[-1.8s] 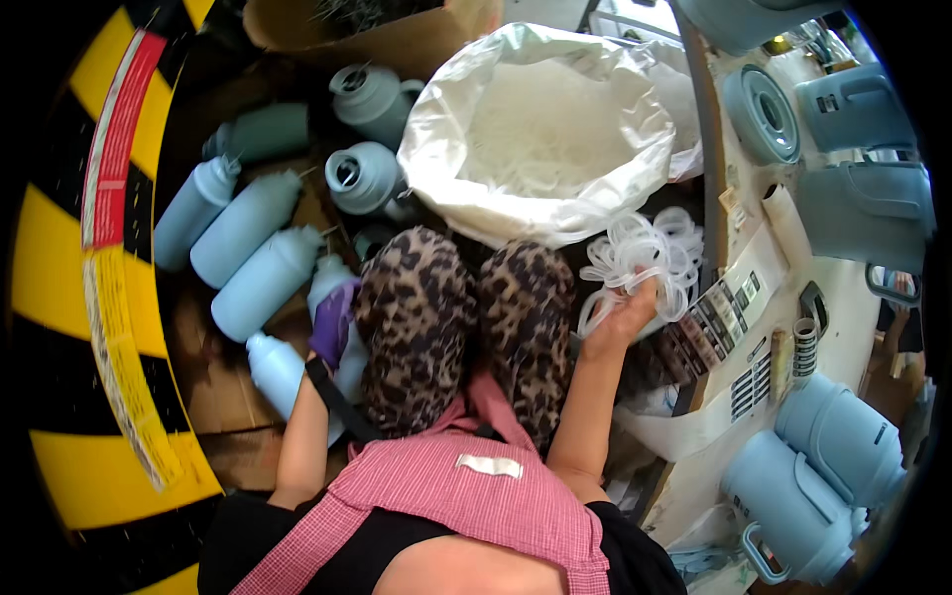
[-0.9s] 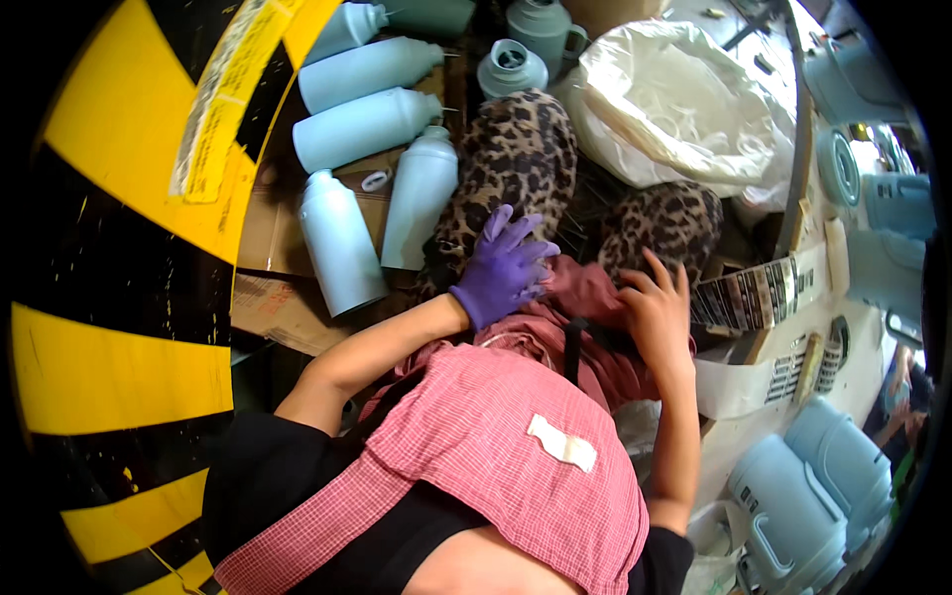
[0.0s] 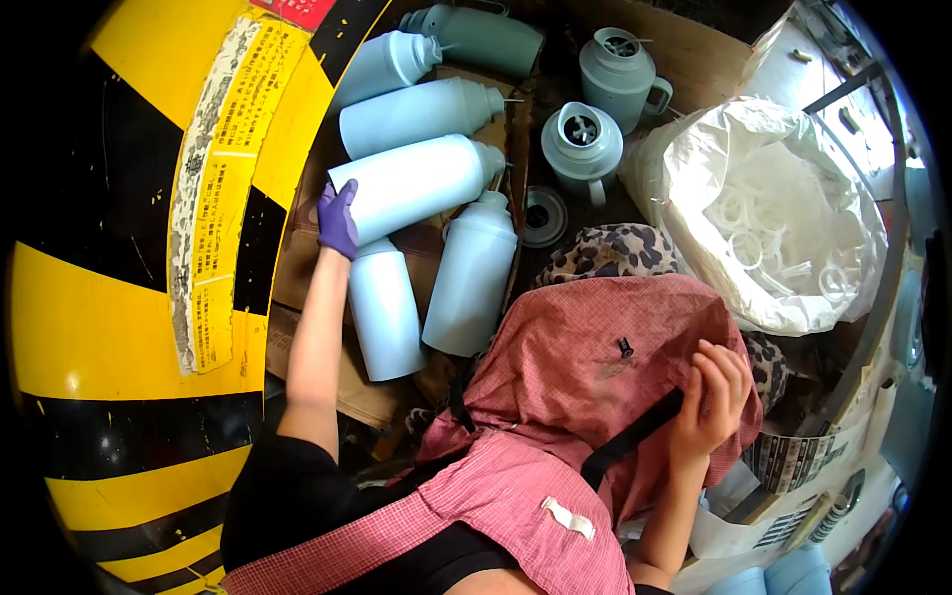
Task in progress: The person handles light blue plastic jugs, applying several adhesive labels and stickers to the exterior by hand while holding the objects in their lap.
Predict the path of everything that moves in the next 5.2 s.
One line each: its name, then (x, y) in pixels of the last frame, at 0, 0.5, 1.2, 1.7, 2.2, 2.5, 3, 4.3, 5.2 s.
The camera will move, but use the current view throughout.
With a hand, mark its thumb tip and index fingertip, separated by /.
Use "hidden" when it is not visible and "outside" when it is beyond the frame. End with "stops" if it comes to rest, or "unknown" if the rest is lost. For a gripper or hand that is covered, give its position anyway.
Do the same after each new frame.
light blue plastic jug: (414, 183) (606, 334) (592, 563) (601, 545) hidden (664, 154) (677, 355) (645, 463) (668, 472)
thin plastic sprue: hidden hidden outside (587, 559) hidden hidden hidden hidden hidden
translucent white ring: hidden hidden hidden hidden hidden hidden hidden (845, 337) (761, 492)
left hand: (352, 181)/(347, 172) (497, 400)/(496, 370) outside/(710, 566) (582, 594)/(694, 558) unknown
right hand: (696, 367)/(700, 358) (879, 303)/(837, 239) outside (585, 574)/(624, 583) (859, 418)/(834, 422) (840, 312)/(823, 286) (776, 444)/(795, 413) (837, 341)/(828, 343) (709, 494)/(753, 458)

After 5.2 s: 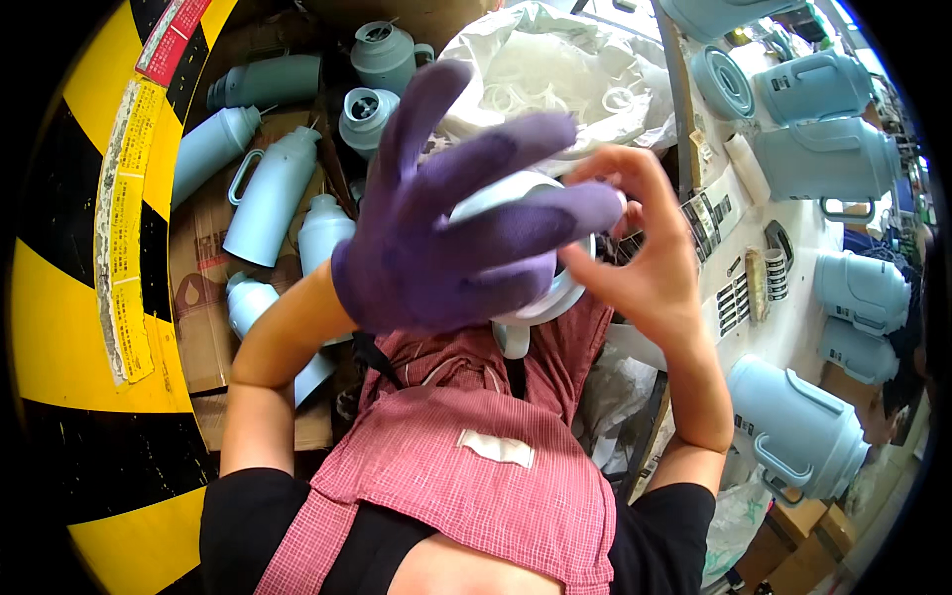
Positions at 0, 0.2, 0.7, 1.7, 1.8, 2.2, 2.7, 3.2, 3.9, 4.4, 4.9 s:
light blue plastic jug: (528, 253) (532, 270) (548, 255) (540, 274) (535, 265) (493, 226) (495, 228) (513, 233) stops
translucent white ring: (613, 201) (542, 267) (552, 270) (548, 271) (546, 266) hidden hidden hidden hidden hidden hidden
black rectangular label: hidden hidden hidden hidden hidden hidden hidden (717, 198) (715, 211) (531, 331) (511, 328)
left hand: (539, 277)/(527, 254) (530, 282)/(511, 237) (556, 302)/(522, 223) (550, 324)/(533, 288) (536, 324)/(519, 287) (494, 75)/(500, 83) (488, 77)/(495, 54) (408, 231)/(412, 203) (422, 271)/(431, 248) (498, 348)/(498, 301) (480, 357)/(505, 354)
right hand: (572, 238)/(573, 180) (567, 237)/(552, 207) (563, 280)/(571, 258) (568, 304)/(555, 291) (601, 300)/(575, 281) (717, 197)/(730, 189) (721, 196)/(731, 194) (724, 203)/(731, 199) (720, 226)/(725, 220) (548, 326)/(565, 293) (583, 320)/(597, 302)

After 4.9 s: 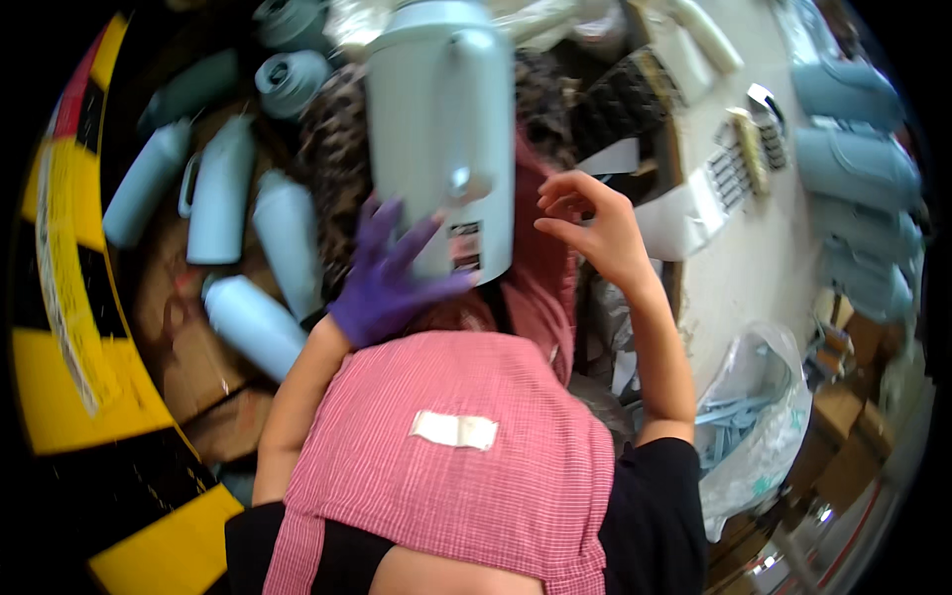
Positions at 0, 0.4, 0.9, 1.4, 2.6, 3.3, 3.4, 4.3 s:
light blue plastic jug: (443, 144) (406, 148) (443, 161) (458, 152) (446, 160) (421, 170) (405, 158) (470, 109)
black rectangular label: (466, 247) (423, 236) hidden hidden hidden hidden hidden hidden
narrow black logo sticker: hidden hidden (718, 161) hidden (459, 84) (375, 64) (362, 62) hidden
left hand: (441, 288)/(464, 277) (368, 2)/outside outside/(426, 3) (375, 63)/(387, 46) (383, 94)/(365, 103) (417, 16)/outside outside (316, 7)/outside
right hand: (550, 219)/(561, 196) (725, 163)/(730, 154) (717, 156)/(724, 150) (638, 179)/(644, 170) (488, 80)/(510, 65) (613, 439)/(607, 443) (567, 443)/(573, 444) (521, 438)/(528, 446)

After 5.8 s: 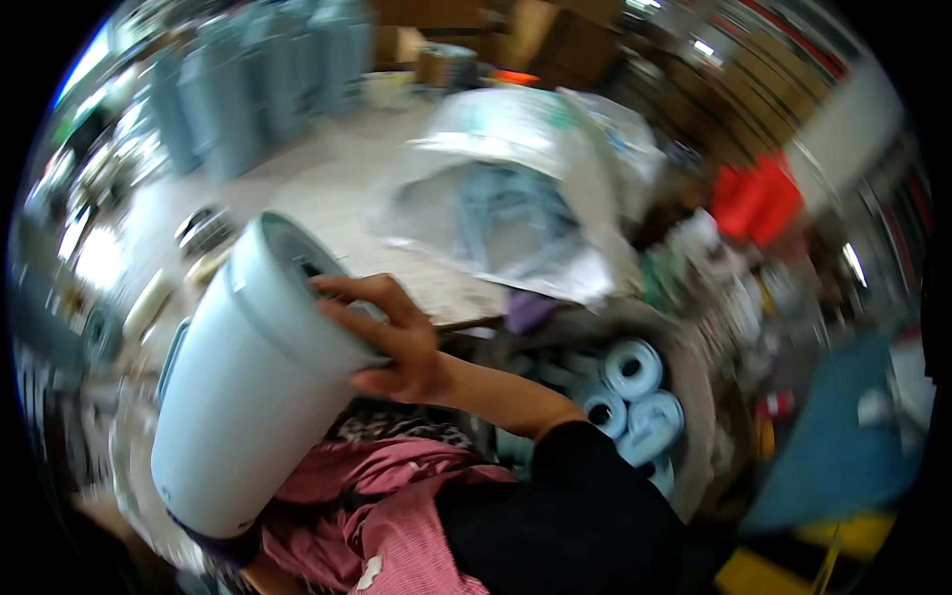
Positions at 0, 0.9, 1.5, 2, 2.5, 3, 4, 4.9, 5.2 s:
light blue plastic jug: (256, 382) (282, 385) (259, 557) (246, 575) (250, 590) outside outside (229, 161) (315, 87)
round light blue jug base: (309, 286) (378, 301) (345, 504) (293, 505) (237, 519) hidden hidden (272, 262) (319, 159)
light blue U-shaped carry handle: hidden hidden (526, 175) (441, 128) (139, 368) (149, 516) (189, 484) (265, 172) (305, 83)
left hand: (206, 490)/(185, 478) (229, 486)/(172, 470) outside/(151, 567) outside outside outside outside/(240, 583) outside outside
right hand: (356, 386)/(323, 302) (418, 236)/(323, 185) (514, 176)/(522, 158) (449, 221)/(435, 216) (178, 465)/(144, 390) (176, 492)/(145, 448) (206, 473)/(186, 448) (313, 147)/(306, 138) (331, 103)/(345, 91)

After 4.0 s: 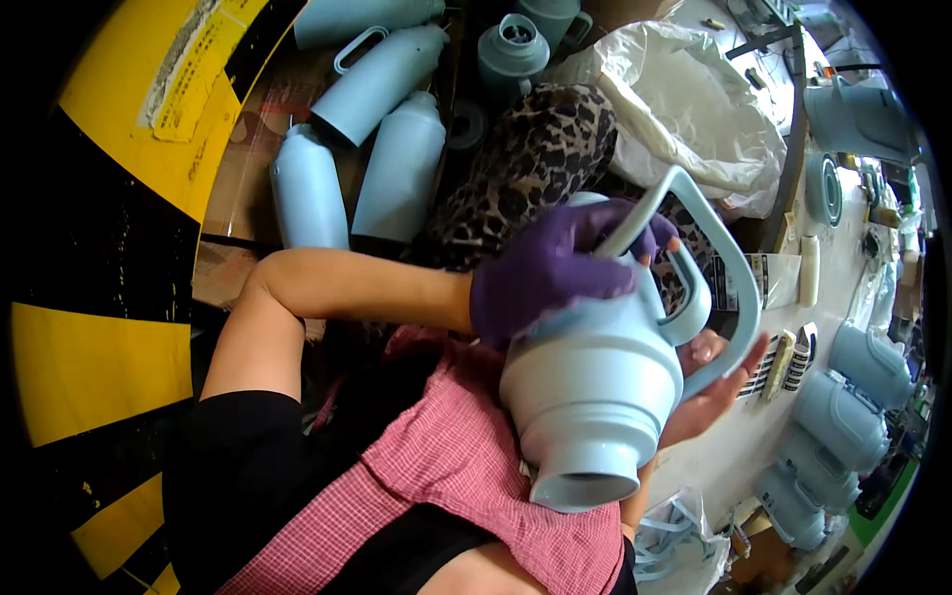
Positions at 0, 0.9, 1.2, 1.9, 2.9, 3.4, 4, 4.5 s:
light blue plastic jug: (595, 364) (805, 466) (789, 498) (799, 484) stops
light blue plastic jug: (417, 174) (417, 174) (417, 174) (542, 131) (607, 320) (657, 279) outside (668, 271)
thin plastic sprue: hidden hidden hidden hidden (647, 348) (730, 332) hidden hidden
black rectangular label: hidden hidden (753, 474) (772, 465) stops
round light blue jug base: hidden (740, 405) (755, 449) (768, 446) stops
light blue U-shaped carry handle: (721, 245) (786, 431) (804, 469) (824, 519) stops
left hand: (626, 295)/(651, 266) (408, 136)/(411, 115) (377, 207)/(372, 193) (413, 218)/(419, 194) (623, 375)/(778, 236) (710, 335)/(835, 192) unknown
right hand: (738, 361)/(755, 321) (764, 513)/(772, 506) (775, 496)/(773, 505) (811, 338)/(849, 225) (631, 348)/(668, 316) (720, 316)/(746, 276) (752, 148)/(743, 154) (704, 106)/(701, 112)

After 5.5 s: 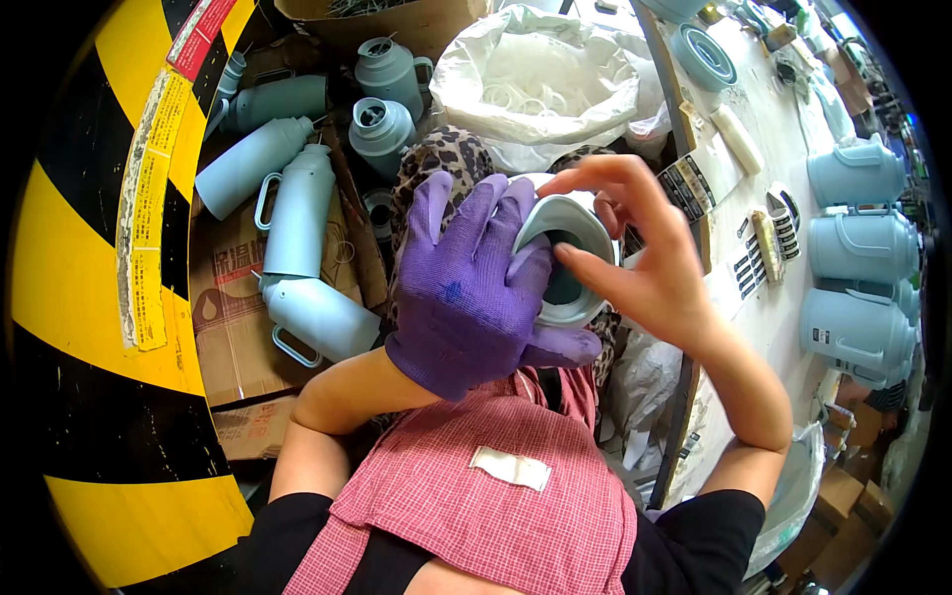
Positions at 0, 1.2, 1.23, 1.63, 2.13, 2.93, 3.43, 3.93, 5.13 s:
light blue plastic jug: (558, 256) (460, 188) (463, 191) (519, 228) (532, 224) (528, 238) (517, 251) (545, 230) (541, 235)
black rectangular label: hidden hidden hidden (708, 200) (712, 237) (527, 322) (565, 353) hidden hidden
narrow black logo sticker: hidden hidden hidden hidden hidden hidden hidden (747, 274) (593, 250)
left hand: (589, 321)/(540, 236) (334, 53)/(413, 47) (357, 32)/(421, 35) (544, 98)/(544, 89) (468, 226)/(459, 189) (503, 332)/(522, 322) (428, 127)/(444, 92) (577, 83)/(577, 77) (488, 210)/(497, 193)
right hand: (580, 275)/(577, 233) (669, 238)/(672, 234) (667, 235)/(671, 231) (715, 201)/(721, 191) (717, 236)/(721, 236) (563, 290)/(586, 270) (597, 239)/(563, 269) (746, 269)/(755, 259) (621, 254)/(626, 241)

